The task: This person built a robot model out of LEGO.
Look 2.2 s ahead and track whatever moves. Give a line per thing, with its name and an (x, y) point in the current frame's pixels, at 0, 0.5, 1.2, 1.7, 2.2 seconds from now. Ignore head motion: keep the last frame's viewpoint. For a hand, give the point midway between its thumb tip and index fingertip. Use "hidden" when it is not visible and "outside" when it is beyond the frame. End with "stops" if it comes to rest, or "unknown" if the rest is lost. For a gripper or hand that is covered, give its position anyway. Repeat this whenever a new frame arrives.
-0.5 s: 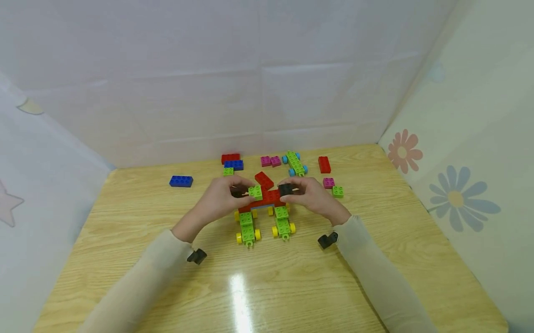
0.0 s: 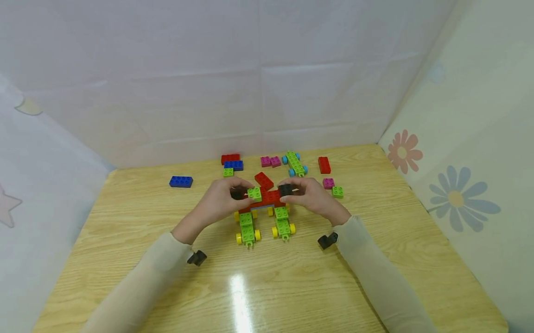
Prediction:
wheeled LEGO robot model: (262, 206) (262, 206) (262, 207) (257, 207) (246, 208)
lime green square brick: (255, 194) (255, 195) (255, 195) (250, 196) (238, 197)
left hand: (247, 196) (248, 197) (248, 197) (243, 198) (232, 199)

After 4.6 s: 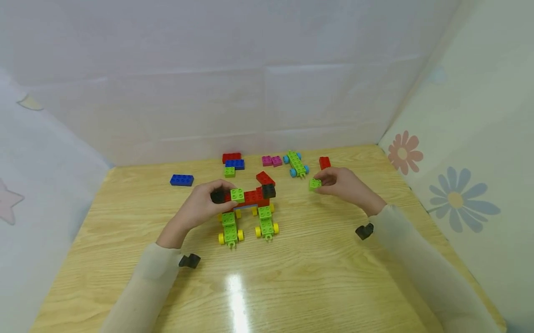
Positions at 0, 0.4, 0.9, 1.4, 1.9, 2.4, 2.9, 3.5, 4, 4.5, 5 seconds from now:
lime green square brick: (315, 185) (289, 180) (259, 184) (250, 189) (250, 192) stops
left hand: (230, 197) (230, 197) (230, 198) (230, 198) (230, 198) (230, 198) (230, 199) (230, 199) (228, 200) (224, 202) (222, 205)
right hand: (307, 185) (281, 182) (251, 185) (241, 189) (240, 193) stops

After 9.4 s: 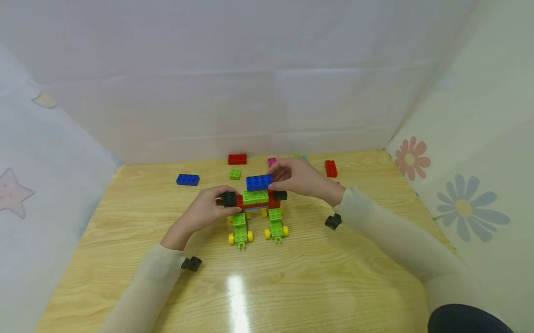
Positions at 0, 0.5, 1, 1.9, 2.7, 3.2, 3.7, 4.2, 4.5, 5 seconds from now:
wheeled LEGO robot model: (255, 207) (259, 208) (258, 209) (258, 209) (259, 209) (258, 210) (258, 209) (252, 209) (243, 211) (214, 214)
lime green square brick: (249, 197) (253, 201) (252, 202) (252, 202) (253, 203) (252, 203) (252, 203) (246, 204) (236, 205) (206, 208)
lime green square brick: (262, 196) (265, 200) (265, 201) (265, 201) (265, 202) (265, 202) (265, 203) (258, 203) (248, 203) (220, 206)
blue rectangular brick: (259, 182) (260, 189) (258, 190) (258, 190) (259, 191) (258, 192) (258, 192) (252, 193) (241, 194) (211, 197)
left hand: (232, 204) (236, 204) (236, 203) (235, 203) (236, 203) (236, 204) (236, 204) (230, 205) (219, 206) (190, 209)
right hand: (262, 182) (262, 189) (260, 190) (251, 190) (251, 192) (250, 193) (250, 193) (244, 194) (234, 190) (218, 179)

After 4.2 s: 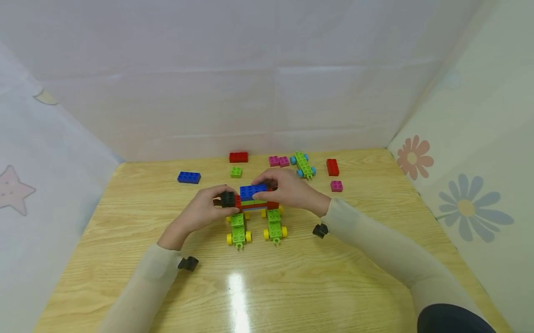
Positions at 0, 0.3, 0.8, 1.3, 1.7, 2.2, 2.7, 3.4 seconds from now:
wheeled LEGO robot model: (254, 208) (244, 210) (215, 212) (195, 219) (194, 219) (193, 220) (193, 220) (206, 217)
lime green square brick: (248, 203) (237, 204) (207, 207) (186, 214) (185, 215) (185, 216) (185, 217) (198, 213)
lime green square brick: (259, 202) (250, 202) (221, 205) (201, 213) (199, 213) (199, 215) (199, 215) (212, 211)
blue rectangular brick: (254, 192) (242, 193) (212, 196) (192, 204) (190, 204) (190, 206) (190, 206) (203, 203)
blue rectangular brick: (189, 178) (189, 178) (189, 178) (189, 178) (189, 178) (189, 176) (192, 178) (214, 167)
left hand: (231, 204) (220, 205) (192, 208) (172, 215) (169, 217) (169, 218) (170, 218) (182, 215)
right hand: (245, 193) (235, 189) (219, 178) (200, 175) (189, 175) (188, 177) (193, 180) (212, 169)

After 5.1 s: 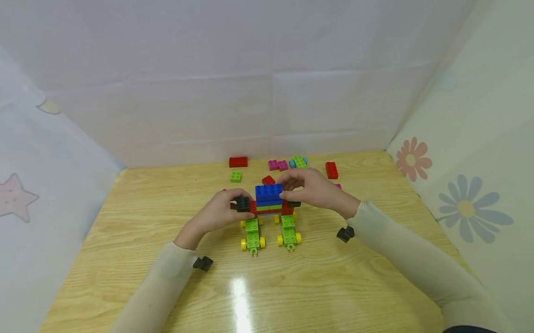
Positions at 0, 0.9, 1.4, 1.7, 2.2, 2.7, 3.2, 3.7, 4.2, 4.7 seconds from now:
right hand: (272, 191) (268, 191) (267, 192) (267, 194) (266, 194) (254, 194) (255, 195) (257, 196) stops

